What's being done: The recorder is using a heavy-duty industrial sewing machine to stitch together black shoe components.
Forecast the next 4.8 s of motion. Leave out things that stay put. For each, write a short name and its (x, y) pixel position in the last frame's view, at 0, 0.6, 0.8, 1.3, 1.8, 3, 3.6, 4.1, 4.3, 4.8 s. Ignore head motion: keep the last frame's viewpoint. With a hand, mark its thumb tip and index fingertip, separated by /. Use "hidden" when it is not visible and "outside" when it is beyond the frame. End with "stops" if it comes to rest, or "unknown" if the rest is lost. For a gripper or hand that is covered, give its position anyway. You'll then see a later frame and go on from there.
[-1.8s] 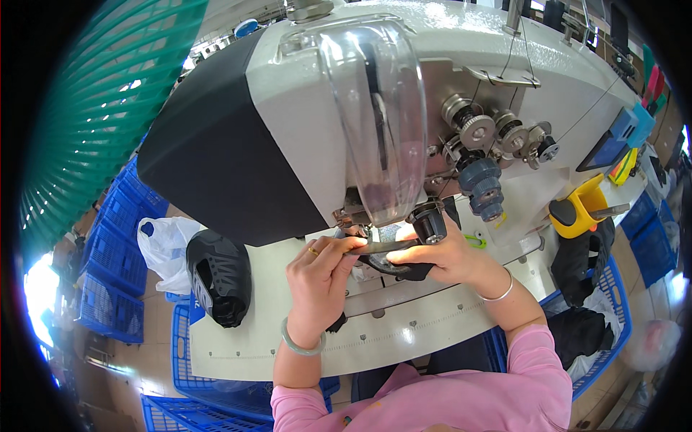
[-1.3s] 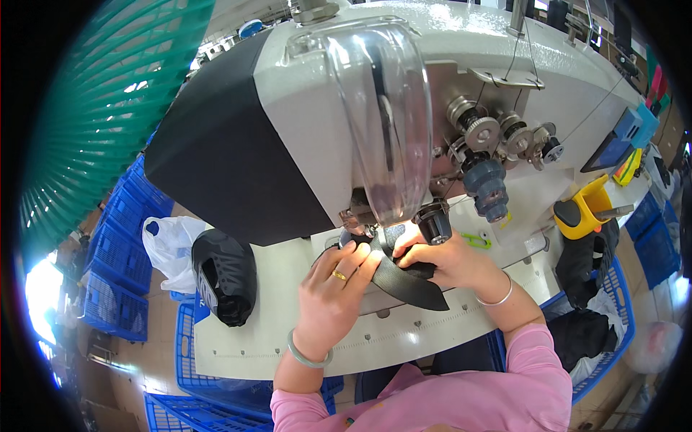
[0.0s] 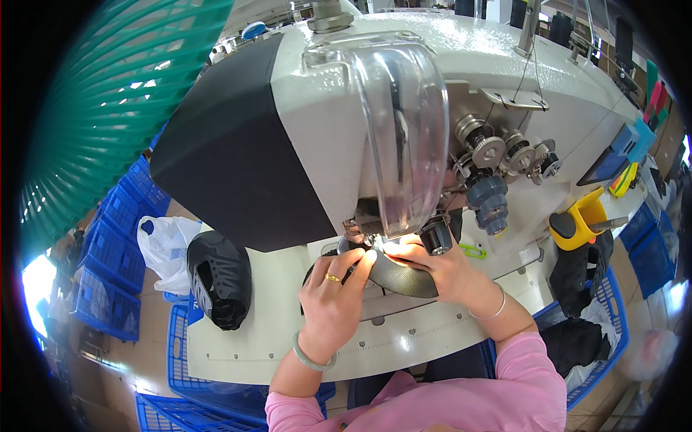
black shoe upper: (416, 265) (407, 269) (403, 272) (404, 269) (402, 267) (398, 270) stops
curved black toe cap piece: (398, 276) (394, 277) (386, 270) (391, 278) (389, 274) (388, 278) (386, 275) (386, 280) (378, 263) (384, 276)
left hand: (360, 276)/(370, 258) (359, 279)/(371, 258) (356, 270)/(361, 254) (359, 282)/(369, 262) (360, 282)/(370, 257) (364, 285)/(376, 266) (369, 250)/(368, 241) (361, 284)/(372, 265) (361, 265)/(365, 252) (366, 264)/(367, 252)
right hand: (399, 268)/(388, 256) (399, 278)/(385, 257) (408, 273)/(389, 258) (398, 277)/(386, 259) (395, 279)/(386, 256) (402, 284)/(391, 265) (374, 286)/(374, 270) (396, 293)/(386, 272) (390, 288)/(383, 265) (381, 289)/(376, 270)

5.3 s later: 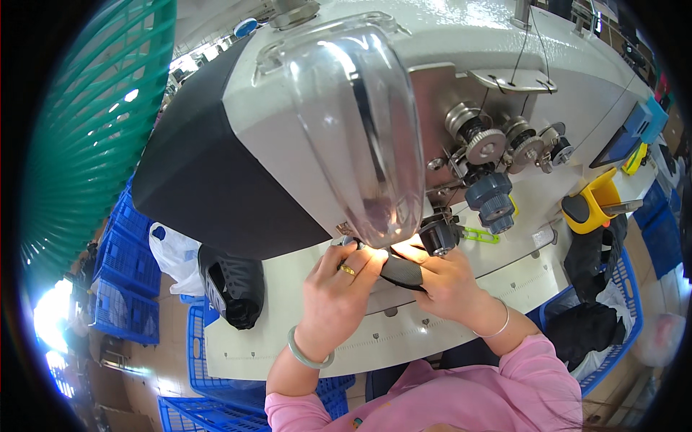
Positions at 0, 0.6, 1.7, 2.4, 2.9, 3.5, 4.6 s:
black shoe upper: (404, 266) (405, 263) (407, 262) (410, 251) (412, 256) (407, 256) (432, 244)
curved black toe cap piece: (398, 272) (397, 267) (396, 266) (390, 259) (390, 262) (388, 261) (382, 257)
left hand: (367, 274)/(380, 255) (364, 269)/(377, 248) (365, 268)/(378, 250) (365, 251)/(367, 239) (363, 271)/(373, 254) (364, 267)/(374, 246) (361, 267)/(374, 246)
right hand: (412, 279)/(398, 265) (407, 278)/(396, 262) (414, 280)/(401, 263) (391, 274)/(384, 253) (404, 280)/(395, 264) (405, 278)/(397, 258) (395, 281)/(384, 256)

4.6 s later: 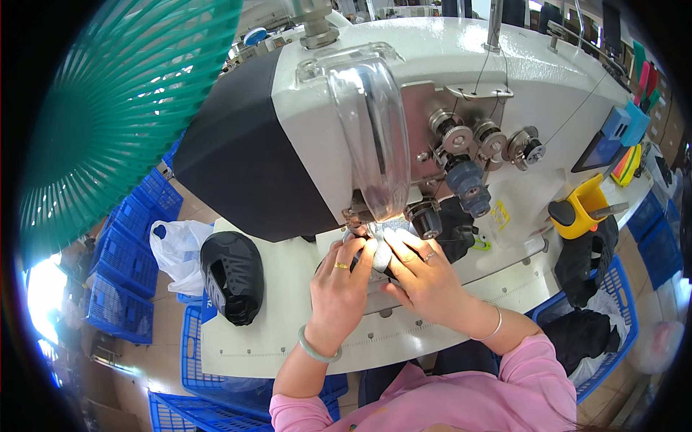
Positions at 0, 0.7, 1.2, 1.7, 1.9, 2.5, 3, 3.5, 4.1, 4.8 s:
black shoe upper: (427, 246) (427, 250) (441, 247) (438, 245) (437, 247) (429, 264) (430, 253) (380, 231) (368, 232) (361, 233)
curved black toe cap piece: (381, 257) (382, 252) (380, 244) (380, 244) (379, 243) (384, 249) (381, 240) (385, 237) (376, 239) hidden
left hand: (360, 266)/(373, 246) (368, 268)/(377, 251) (364, 255)/(368, 244) (365, 259)/(370, 248) (361, 256)/(367, 246) (365, 252)/(369, 240) (367, 252)/(369, 244) (348, 224)/(351, 221) (348, 228)/(346, 232) (340, 220)/(343, 215)
right hand: (392, 281)/(382, 256) (407, 262)/(397, 232) (401, 263)/(393, 229) (397, 260)/(393, 225) (395, 257)/(392, 222) (397, 240)/(403, 237) (386, 228)/(392, 219) (398, 255)/(397, 229) (405, 248)/(394, 227) (414, 239)/(407, 229)

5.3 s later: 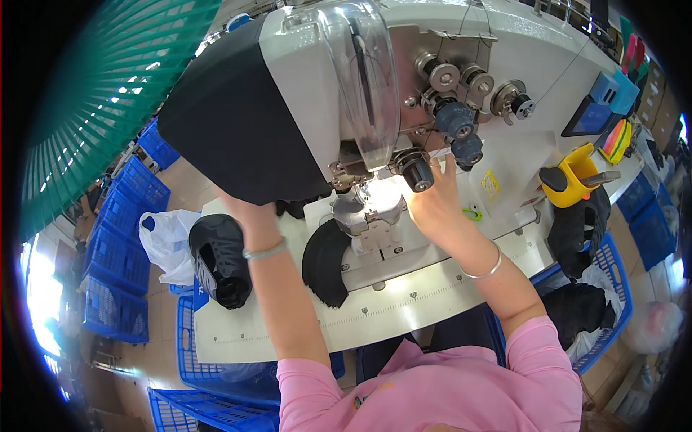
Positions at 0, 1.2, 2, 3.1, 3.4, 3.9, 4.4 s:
black shoe upper: hidden (377, 317) (372, 313) (360, 311) (223, 278) (230, 262) (219, 271)
curved black toe cap piece: hidden (368, 255) (365, 262) (345, 262) (214, 228) hidden hidden
left hand: (246, 159)/(234, 144) (356, 262)/(367, 271) (346, 263)/(362, 266) (333, 296)/(327, 271) (195, 245)/(187, 252) (214, 224)/(209, 214) (483, 165)/(510, 140)
right hand: (408, 195)/(405, 184) (376, 245)/(375, 270) (374, 254)/(384, 272) (362, 258)/(360, 270) (400, 298)/(381, 289) (473, 212)/(472, 207) (472, 194)/(474, 186)

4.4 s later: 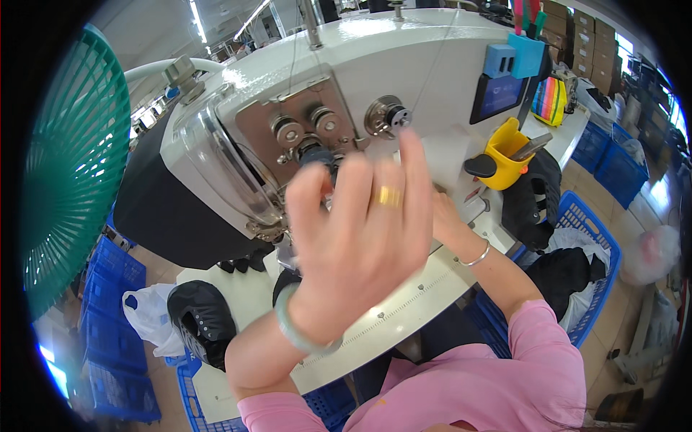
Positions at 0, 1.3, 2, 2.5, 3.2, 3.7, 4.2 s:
green thread snips: (412, 222) (412, 222) (412, 222) (412, 222) (412, 222) (397, 217) (403, 135)
left hand: (381, 181)/(394, 152) (422, 197)/(426, 206) (370, 188)/(377, 226) (358, 195)/(369, 233) (332, 246)/(338, 282) (334, 249)/(341, 288) (321, 264)/(332, 301)
right hand: (417, 203)/(417, 196) (402, 152)/(414, 147) (432, 120)/(436, 126) (427, 136)/(431, 136) (395, 151)/(381, 124) (403, 219)/(398, 210) (396, 147)/(408, 134)

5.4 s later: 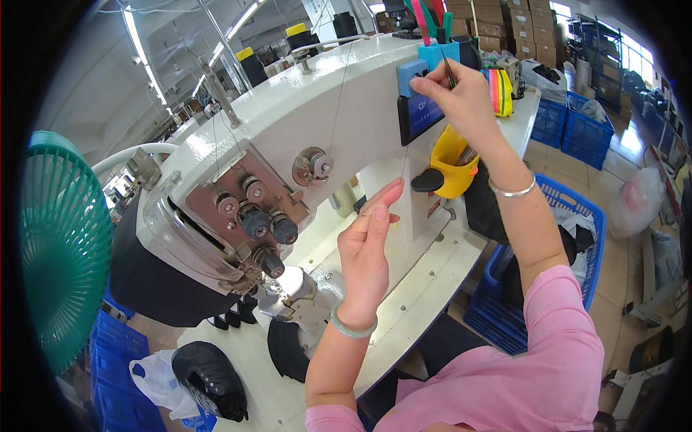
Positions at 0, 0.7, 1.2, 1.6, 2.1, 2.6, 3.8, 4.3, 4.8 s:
black shoe upper: (487, 205) (487, 205) (487, 205) (486, 196) (349, 330) (244, 302) stops
curved black toe cap piece: (284, 350) (284, 350) (284, 350) (284, 350) (297, 347) (276, 346) (253, 325) (253, 332) (255, 326)
green thread snips: (450, 73) (407, 192) (385, 247) stops
left hand: (380, 207)/(399, 189) (436, 339)/(443, 322) (391, 388)/(398, 365) (318, 353)/(316, 341) (306, 334)/(284, 316) (273, 339)/(257, 312) (293, 322)/(287, 303) (297, 323)/(290, 302) (286, 322)/(282, 306)
right hand: (410, 83)/(428, 87) (391, 218)/(393, 207) (434, 234)/(432, 227) (521, 209)/(516, 189) (406, 313)/(392, 311) (339, 306)/(322, 302) (347, 293)/(317, 297) (349, 285)/(317, 298) (355, 290)/(313, 299)

